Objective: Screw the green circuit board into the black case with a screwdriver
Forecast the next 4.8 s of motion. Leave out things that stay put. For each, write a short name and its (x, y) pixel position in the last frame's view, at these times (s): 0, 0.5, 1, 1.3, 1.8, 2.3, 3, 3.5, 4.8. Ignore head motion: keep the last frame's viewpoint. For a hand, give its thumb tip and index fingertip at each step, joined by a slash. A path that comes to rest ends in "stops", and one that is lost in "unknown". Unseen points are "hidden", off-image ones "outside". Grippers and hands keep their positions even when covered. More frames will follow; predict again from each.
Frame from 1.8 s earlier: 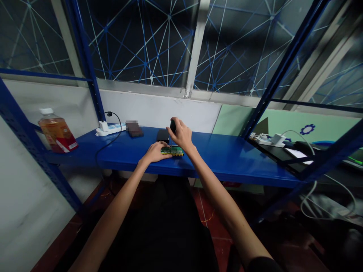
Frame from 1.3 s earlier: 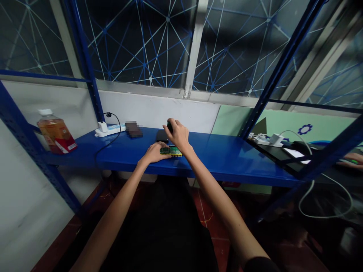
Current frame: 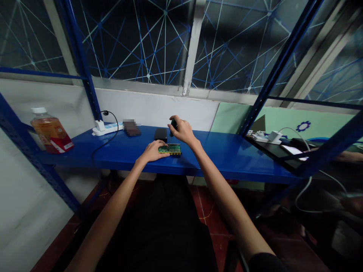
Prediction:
black and green screwdriver: (174, 126) (171, 127) (171, 127) (171, 127) (176, 128) (170, 126) (173, 125) (173, 126) (183, 132)
right hand: (169, 125)/(169, 120) (165, 126)/(167, 123) (169, 125)/(168, 122) (166, 126)/(169, 126) (170, 127)/(174, 125) (168, 126)/(166, 124) (167, 126)/(171, 124) (167, 126)/(169, 122) (178, 129)/(182, 128)

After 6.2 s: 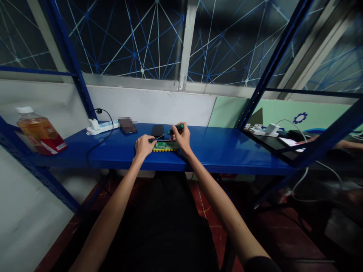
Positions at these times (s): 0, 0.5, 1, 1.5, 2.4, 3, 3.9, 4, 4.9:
black and green screwdriver: (174, 131) (174, 131) (176, 129) (176, 129) (176, 130) (191, 123) (191, 122) (191, 122) (188, 124)
left hand: (156, 141)/(156, 139) (153, 138)/(155, 137) (154, 133)/(155, 139) (153, 133)/(154, 141) (157, 134)/(157, 143) (165, 143)/(165, 141) (164, 151)/(166, 137) (164, 151)/(166, 137) (167, 151)/(165, 143)
right hand: (173, 125)/(176, 125) (175, 124)/(179, 125) (179, 122)/(182, 125) (177, 123)/(181, 125) (179, 122)/(182, 125) (191, 116)/(194, 120) (194, 114)/(196, 115) (194, 114)/(196, 115) (187, 117)/(190, 116)

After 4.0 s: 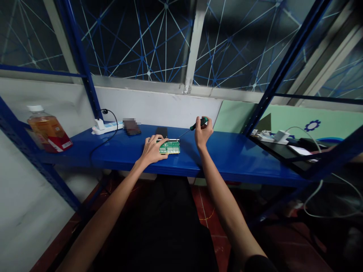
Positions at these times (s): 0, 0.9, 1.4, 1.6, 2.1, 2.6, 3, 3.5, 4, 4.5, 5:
black and green screwdriver: (195, 125) (192, 127) (189, 129) (188, 130) (188, 130) (186, 128) (181, 124) (176, 125) (177, 126) stops
right hand: (199, 117)/(201, 119) (191, 121)/(194, 120) (187, 123)/(190, 121) (186, 123)/(189, 121) (186, 123)/(189, 121) (186, 124)/(186, 117) (178, 122)/(179, 112) (174, 122)/(176, 111) (174, 124)/(179, 112) (177, 124)/(182, 109) (178, 125)/(184, 110)

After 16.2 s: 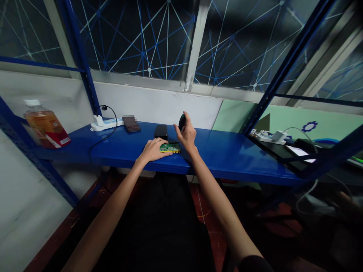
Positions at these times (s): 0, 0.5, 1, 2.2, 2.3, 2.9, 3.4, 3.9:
green circuit board in black case: (169, 148) (169, 148) (169, 148) (169, 148) (169, 148) (156, 134) (152, 132) (155, 134)
left hand: (172, 153)/(169, 144) (172, 152)/(168, 143) (172, 153)/(169, 144) (172, 152)/(169, 144) (172, 153)/(169, 144) (159, 136)/(152, 129) (156, 135)/(148, 128) (159, 137)/(151, 129)
right hand: (177, 125)/(185, 110) (178, 125)/(185, 111) (178, 126)/(183, 111) (177, 125)/(184, 112) (178, 124)/(186, 112) (184, 122)/(197, 113) (173, 127)/(182, 119) (175, 125)/(184, 118)

